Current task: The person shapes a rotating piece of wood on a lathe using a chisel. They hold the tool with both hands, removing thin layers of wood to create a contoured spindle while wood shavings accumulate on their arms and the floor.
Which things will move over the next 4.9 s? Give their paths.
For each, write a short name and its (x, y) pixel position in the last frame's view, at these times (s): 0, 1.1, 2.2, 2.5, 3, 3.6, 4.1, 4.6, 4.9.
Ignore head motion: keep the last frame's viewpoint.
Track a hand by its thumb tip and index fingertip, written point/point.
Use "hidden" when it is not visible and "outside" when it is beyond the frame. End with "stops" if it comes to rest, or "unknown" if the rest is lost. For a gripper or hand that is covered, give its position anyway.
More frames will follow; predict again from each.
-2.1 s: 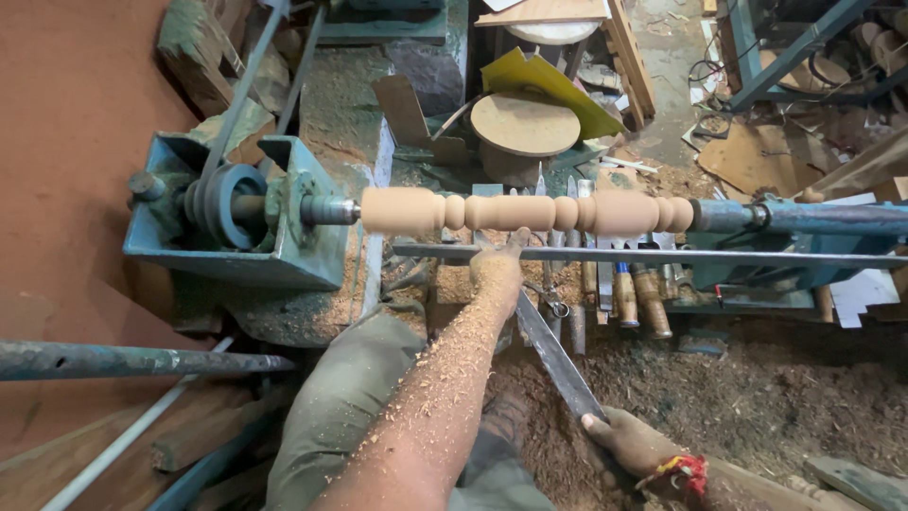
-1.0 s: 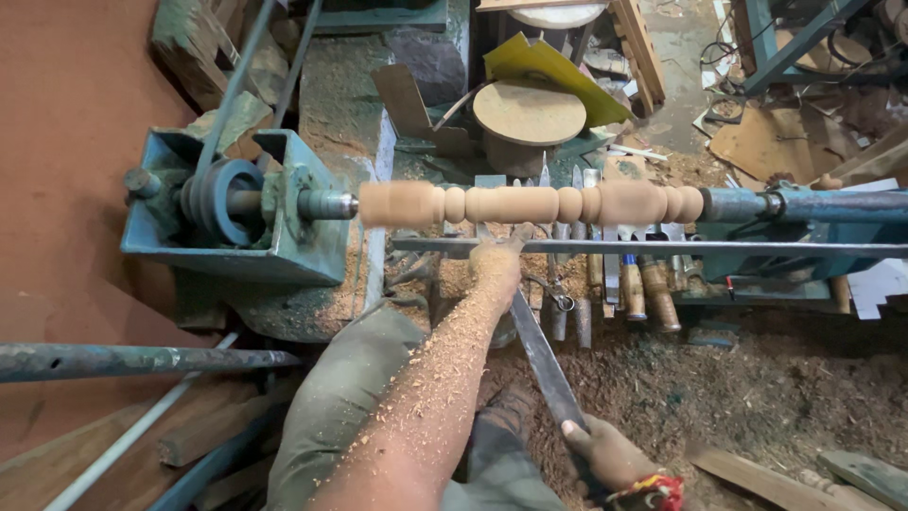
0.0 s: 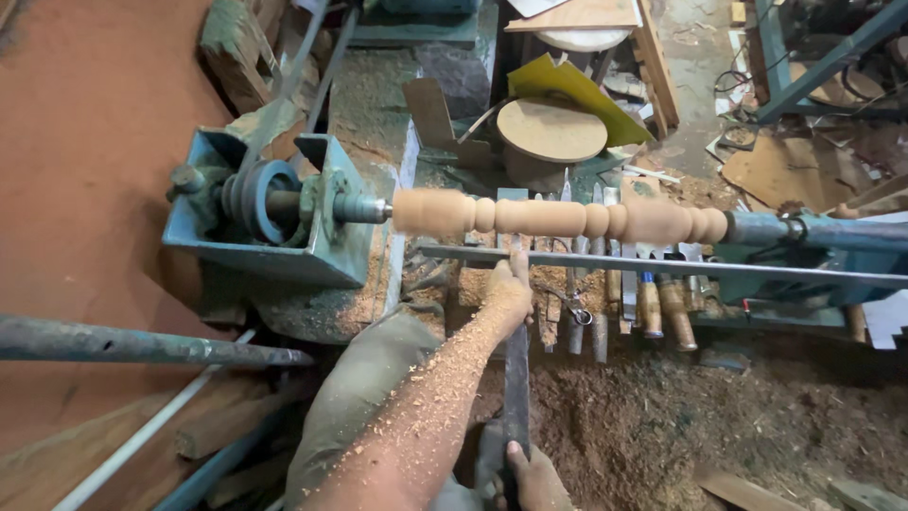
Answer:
long flat steel chisel: (516, 378) (561, 373) (496, 377) (508, 377) (525, 374) (557, 372) (540, 375) (504, 378) (507, 380)
left hand: (524, 251)/(524, 274) (515, 246)/(521, 268) (534, 256)/(522, 283) (530, 253)/(524, 282) (523, 248)/(521, 280) (517, 246)/(522, 276) (520, 243)/(521, 275) (538, 260)/(528, 287) (542, 263)/(525, 284)
right hand: (512, 444)/(500, 453) (581, 431)/(582, 449) (478, 445)/(468, 456) (495, 450)/(486, 460) (527, 446)/(521, 458) (577, 436)/(579, 455) (549, 441)/(548, 457) (490, 446)/(476, 456) (491, 446)/(474, 461)

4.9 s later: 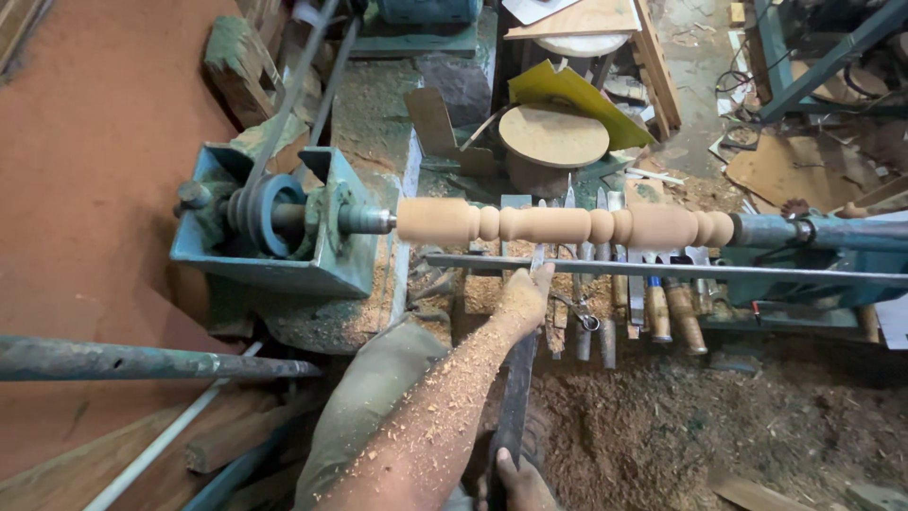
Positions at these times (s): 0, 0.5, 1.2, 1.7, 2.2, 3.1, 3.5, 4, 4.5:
long flat steel chisel: (518, 383) (533, 382) (549, 383) (557, 380) (533, 384) (547, 378) (553, 376) (581, 368) (539, 379)
left hand: (551, 264)/(534, 285) (548, 258)/(534, 282) (546, 253)/(539, 282) (539, 250)/(540, 281) (555, 258)/(542, 272) (537, 248)/(538, 278) (533, 245)/(539, 275) (531, 242)/(543, 271) (537, 252)/(535, 270)
right hand: (503, 450)/(486, 465) (523, 453)/(513, 469) (550, 452)/(547, 469) (567, 447)/(570, 473) (523, 452)/(512, 461) (551, 446)/(549, 464) (563, 445)/(567, 472) (605, 430)/(614, 456) (543, 446)/(535, 456)

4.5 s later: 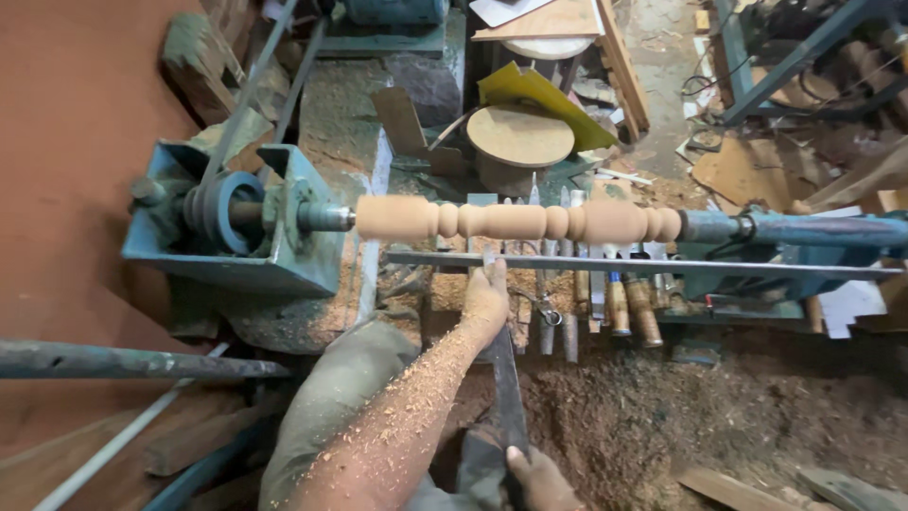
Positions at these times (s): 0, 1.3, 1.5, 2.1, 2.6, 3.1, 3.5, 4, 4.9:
long flat steel chisel: (506, 385) (517, 382) (530, 376) (557, 367) (546, 370) (499, 385) (499, 380) (531, 377) (495, 386)
left hand: (501, 259)/(501, 277) (498, 250)/(502, 278) (496, 249)/(505, 278) (485, 245)/(507, 270) (489, 249)/(500, 271) (499, 254)/(504, 289) (494, 254)/(501, 287) (490, 251)/(497, 276) (499, 253)/(501, 290)
right hand: (512, 452)/(506, 463) (526, 447)/(526, 471) (544, 439)/(552, 474) (586, 413)/(599, 440) (570, 423)/(579, 446) (501, 450)/(495, 467) (502, 449)/(500, 472) (549, 440)/(556, 463) (489, 453)/(482, 474)

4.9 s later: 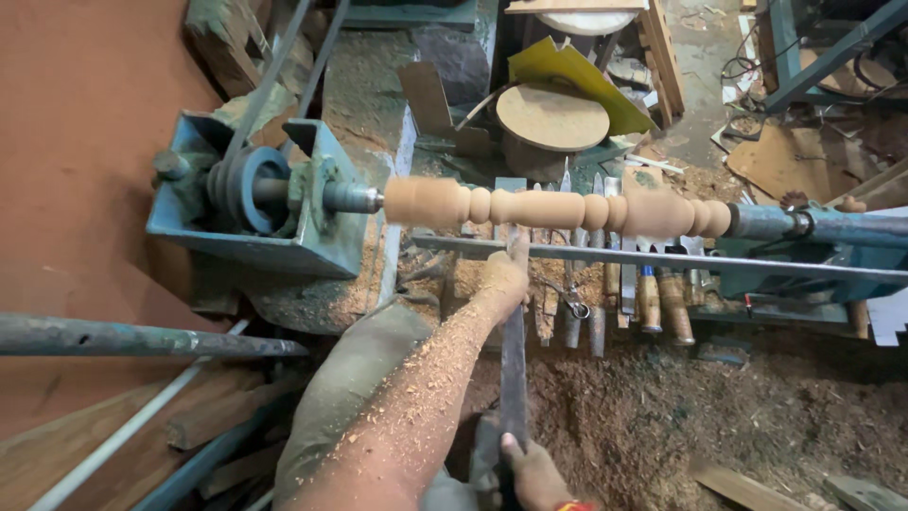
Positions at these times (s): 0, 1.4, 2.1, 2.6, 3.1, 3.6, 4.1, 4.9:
long flat steel chisel: (514, 369) (537, 363) (556, 366) (509, 375) (501, 371) (507, 369) (511, 371) (535, 371)
left hand: (526, 234)/(524, 272) (517, 234)/(526, 271) (522, 232)/(525, 263) (528, 240)/(527, 282) (534, 249)/(528, 272) (543, 250)/(533, 272) (545, 246)/(531, 270) (539, 242)/(538, 272)
right hand: (505, 435)/(496, 455) (545, 429)/(550, 462) (570, 428)/(577, 451) (497, 439)/(489, 458) (485, 431)/(472, 437) (485, 431)/(471, 449) (490, 432)/(478, 446) (530, 437)/(527, 456)

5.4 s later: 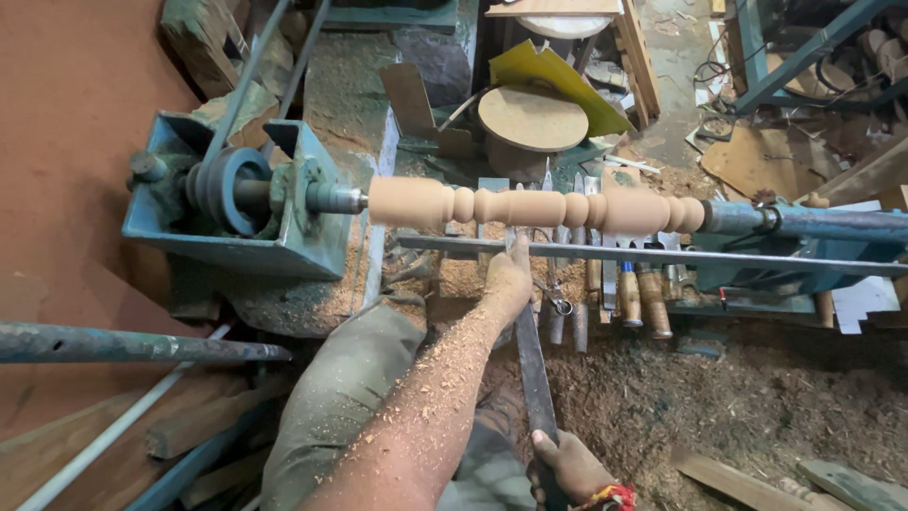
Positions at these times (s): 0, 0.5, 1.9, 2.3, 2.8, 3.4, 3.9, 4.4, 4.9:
right hand: (533, 432)/(536, 460) (538, 431)/(542, 464) (510, 432)/(490, 439) (512, 431)/(502, 450) (533, 427)/(534, 452) (556, 423)/(562, 456) (557, 422)/(563, 452) (558, 417)/(568, 448) (509, 435)/(500, 461)

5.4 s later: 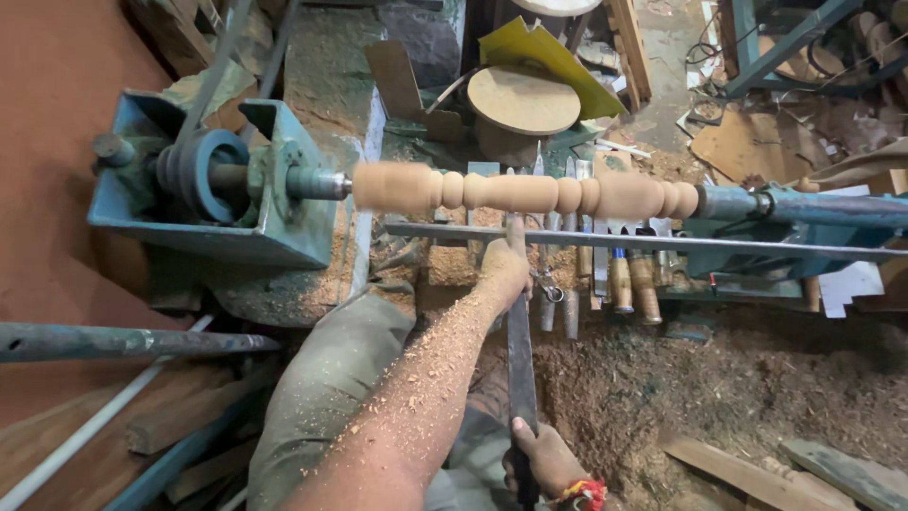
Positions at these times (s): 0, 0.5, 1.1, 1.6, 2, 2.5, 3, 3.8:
long flat steel chisel: (519, 358) (531, 357) (536, 357) (529, 353) (520, 357) (506, 358) (508, 358) (497, 376)
left hand: (519, 220)/(528, 265) (512, 215)/(524, 257) (507, 216)/(523, 252) (509, 231)/(515, 235) (516, 232)/(533, 250) (509, 219)/(520, 256) (501, 214)/(515, 254) (473, 297)/(504, 317)
right hand: (515, 419)/(515, 443) (535, 413)/(538, 446) (542, 412)/(547, 443) (539, 413)/(545, 440) (521, 424)/(506, 440) (500, 420)/(490, 447) (506, 418)/(500, 441) (527, 447)/(514, 441)

